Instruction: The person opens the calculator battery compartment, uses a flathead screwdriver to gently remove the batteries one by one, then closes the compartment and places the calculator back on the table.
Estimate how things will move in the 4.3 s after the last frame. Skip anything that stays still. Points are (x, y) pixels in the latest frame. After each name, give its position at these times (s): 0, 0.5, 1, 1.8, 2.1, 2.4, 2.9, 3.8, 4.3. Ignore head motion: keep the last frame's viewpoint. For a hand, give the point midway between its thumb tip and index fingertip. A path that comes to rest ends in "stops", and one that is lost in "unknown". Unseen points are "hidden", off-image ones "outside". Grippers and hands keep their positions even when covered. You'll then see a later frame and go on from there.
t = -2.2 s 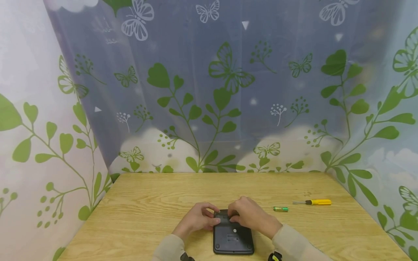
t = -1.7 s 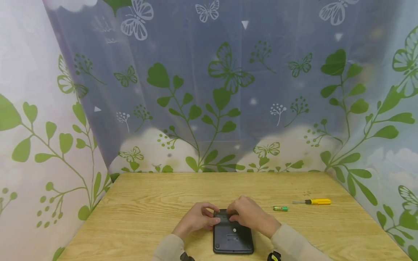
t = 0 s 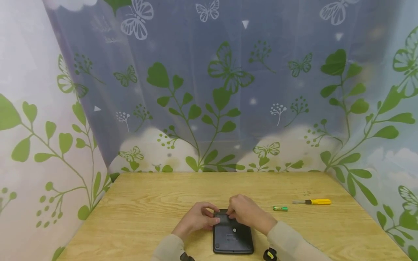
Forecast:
left hand: (219, 212) (219, 211) (219, 211) (219, 212) (219, 212) (219, 212) (219, 212) (215, 215) (216, 221)
right hand: (228, 211) (228, 211) (227, 210) (241, 208) (243, 210) (243, 211) (240, 214) stops

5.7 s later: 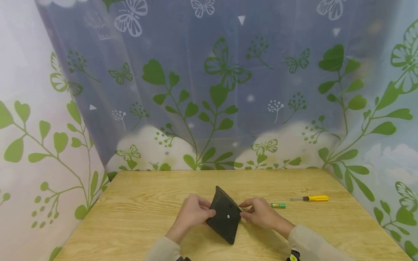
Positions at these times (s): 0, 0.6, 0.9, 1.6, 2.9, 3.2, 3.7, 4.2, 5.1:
black desktop calculator: (225, 215) (217, 210) (219, 210) (232, 208) (235, 214) stops
left hand: (214, 206) (211, 207) (213, 210) (227, 214) (239, 214) (235, 211) (224, 205) (220, 197) (217, 197)
right hand: (238, 207) (238, 198) (237, 192) (232, 188) (238, 191) (240, 191) stops

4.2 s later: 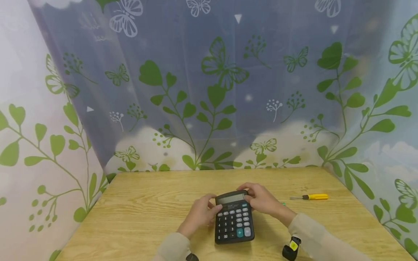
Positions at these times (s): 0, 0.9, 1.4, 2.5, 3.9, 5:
right hand: (239, 190) (241, 193) (240, 198) (240, 202) stops

